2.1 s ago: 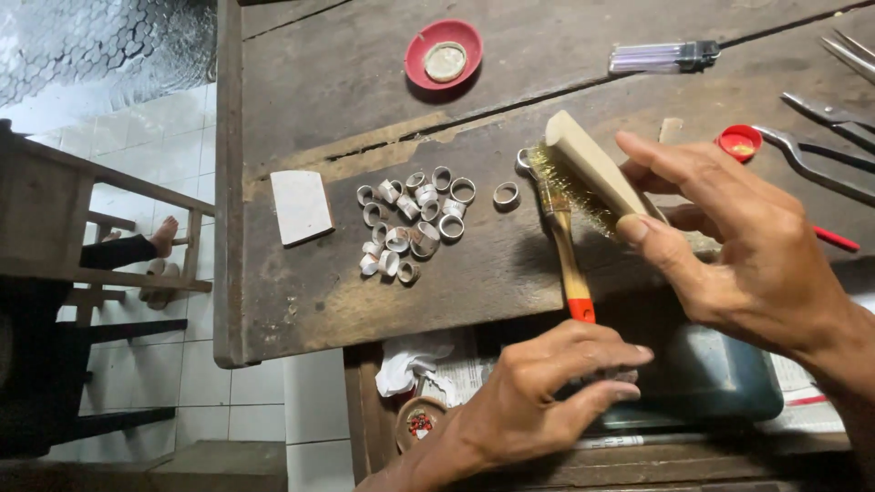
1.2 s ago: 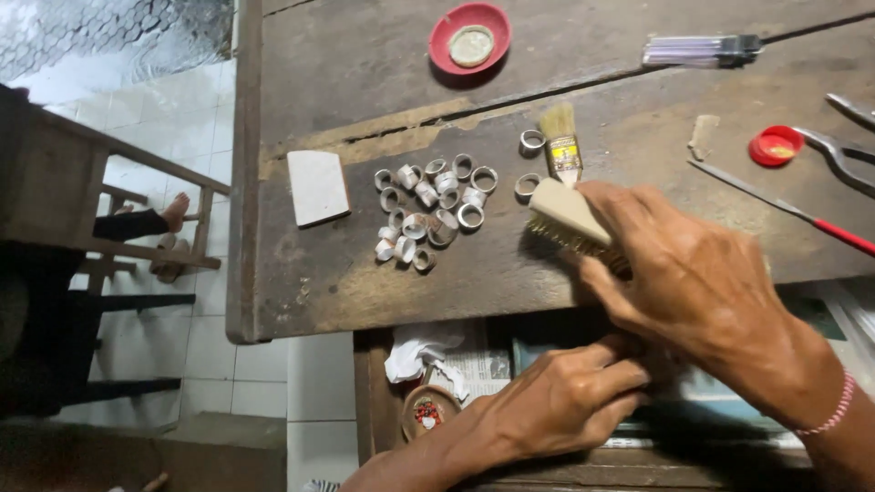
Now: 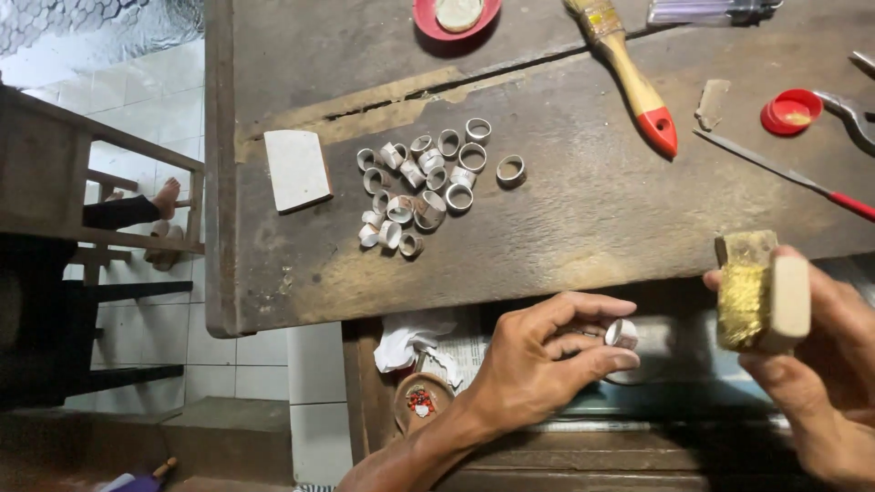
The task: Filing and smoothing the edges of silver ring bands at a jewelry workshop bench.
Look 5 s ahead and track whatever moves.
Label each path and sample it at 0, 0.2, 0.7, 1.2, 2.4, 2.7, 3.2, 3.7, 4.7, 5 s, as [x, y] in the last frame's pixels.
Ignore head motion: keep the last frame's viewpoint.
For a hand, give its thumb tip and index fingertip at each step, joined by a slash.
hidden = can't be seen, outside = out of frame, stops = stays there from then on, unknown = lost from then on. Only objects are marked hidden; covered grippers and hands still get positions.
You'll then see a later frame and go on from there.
wooden-backed brass wire brush: [763, 303] [599, 397] [629, 352] [603, 385] [645, 387] [670, 359] [623, 376] [668, 342] [672, 336] [685, 335]
wide patterned silver ring: [621, 335] [602, 351] [588, 337] hidden [615, 348] [615, 351] [617, 348] [619, 346] [614, 353] [619, 361]
left hand: [632, 361]/[629, 311] [624, 372]/[627, 329] [594, 349]/[604, 322] [584, 367]/[609, 343] [604, 354]/[623, 323] [604, 355]/[626, 315] [601, 349]/[614, 334] [610, 352]/[625, 327] [609, 359]/[616, 338] [625, 388]/[625, 344]
right hand: [759, 354]/[768, 258] [652, 419]/[621, 369] [682, 384]/[654, 323] [631, 416]/[627, 345] [686, 394]/[673, 347] [689, 381]/[704, 327] [649, 390]/[647, 337] [693, 366]/[694, 314] [690, 352]/[699, 303] [702, 352]/[713, 301]

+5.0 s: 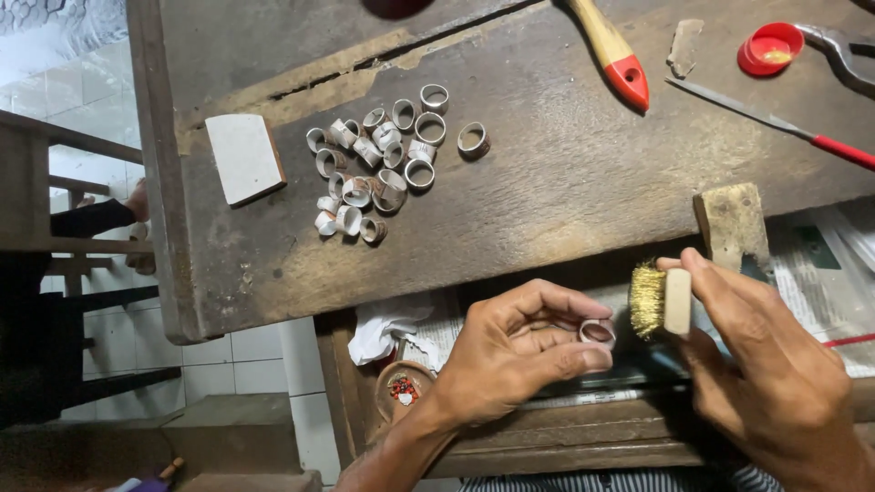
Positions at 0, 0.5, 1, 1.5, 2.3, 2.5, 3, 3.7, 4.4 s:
wooden-backed brass wire brush: [663, 302] [601, 337] [643, 301] [657, 294] [582, 378] [644, 336] [648, 285] [640, 286] [648, 320]
wide patterned silver ring: [596, 335] [589, 325] [583, 315] [582, 313] [588, 316] [589, 317] [575, 315] [576, 311] [580, 326]
left hand: [602, 364]/[602, 317] [574, 326]/[597, 301] [568, 313]/[600, 299] [577, 331]/[597, 293] [574, 333]/[586, 319] [578, 333]/[582, 316] [561, 321]/[574, 303] [566, 328]/[572, 298] [579, 329]/[582, 316]
right hand: [682, 318]/[691, 264] [650, 342]/[626, 295] [671, 329]/[669, 275] [674, 330]/[684, 270] [640, 391]/[610, 334] [671, 347]/[679, 293] [668, 313]/[678, 262] [656, 319]/[671, 267] [664, 347]/[677, 291]

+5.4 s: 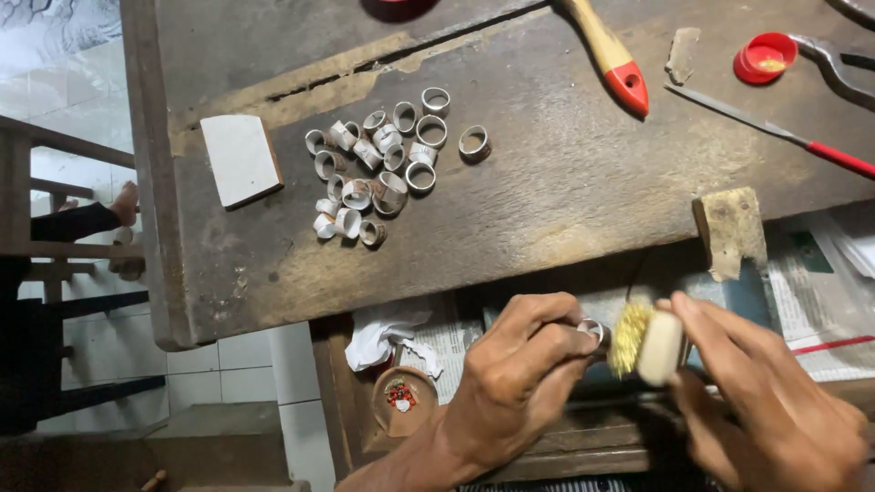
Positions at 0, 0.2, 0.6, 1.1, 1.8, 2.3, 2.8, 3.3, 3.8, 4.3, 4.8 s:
wooden-backed brass wire brush: [648, 343] [625, 346] [591, 232] [535, 146] stops
wide patterned silver ring: [592, 332] [583, 328] [593, 337] [604, 349] [626, 346] [631, 346] [636, 349] [641, 351] [633, 349] [622, 344] hidden
curved metal strip: hidden hidden hidden [649, 315] [633, 319] [740, 324] [860, 265] [834, 269] [835, 261] [837, 253] [839, 245]
left hand: [589, 345]/[588, 342] [581, 347]/[585, 347] [594, 356]/[592, 348] [637, 379]/[601, 372] [654, 366]/[628, 364] [665, 365]/[637, 372] [667, 367]/[642, 373] [664, 365]/[645, 375] [660, 372]/[644, 371] [643, 363]/[623, 362] [616, 358]/[640, 339]
right hand: [682, 374]/[677, 309] [656, 372]/[654, 311] [596, 285]/[628, 188] [730, 339]/[701, 280] [700, 360]/[685, 346] [788, 384]/[789, 367] outside outside outside outside outside

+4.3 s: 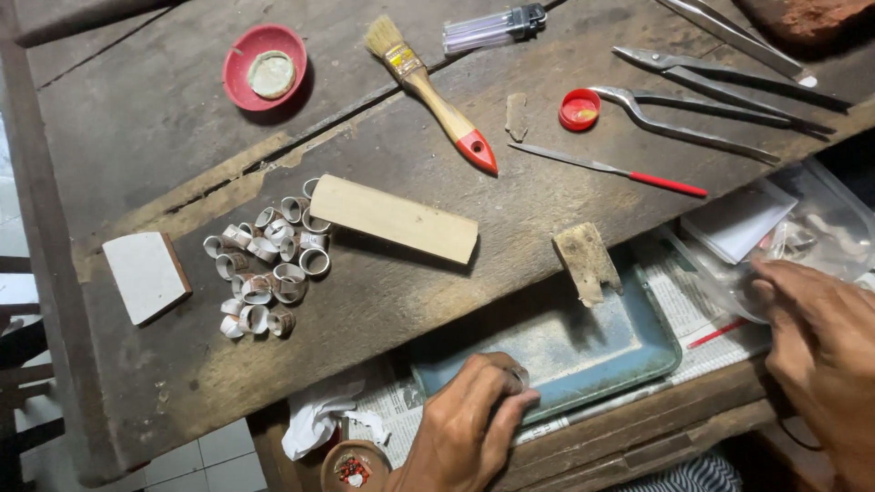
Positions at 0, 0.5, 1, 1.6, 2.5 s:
white square tray of silver ornaments: [738, 219] [738, 219] [738, 219] [728, 232] [758, 237]
left hand: [535, 393]/[520, 396] [517, 392]/[529, 371] [552, 419]/[558, 393] [550, 401]/[550, 376] [550, 383]/[565, 388]
right hand: [763, 286]/[759, 267] [799, 291]/[798, 281] [830, 288]/[827, 274] [750, 293]/[772, 235] [827, 307]/[789, 267]

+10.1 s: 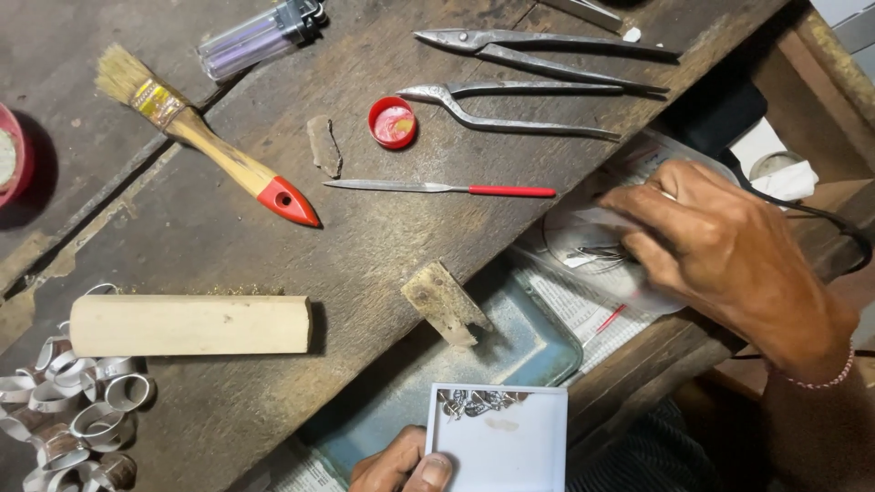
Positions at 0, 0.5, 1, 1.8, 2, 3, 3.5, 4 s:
white square tray of silver ornaments: [498, 441] [499, 444] [496, 446] [497, 447] [496, 451] [612, 234] stops
small clear zip bag: [602, 223] [613, 236] [614, 224] [592, 240] [592, 240] hidden hidden hidden
left hand: [434, 453]/[440, 490] [436, 452]/outside [431, 451]/outside [431, 457]/[446, 487] [431, 461]/outside [438, 445]/[456, 452] [420, 447]/[427, 410] [415, 468]/[415, 423]
right hand: [625, 236]/[620, 199] [672, 243]/[642, 219] [644, 224]/[670, 196] [564, 450]/[553, 345] [531, 445]/[523, 386] [678, 196]/[685, 215] [670, 219]/[666, 189] [521, 391]/[499, 370]

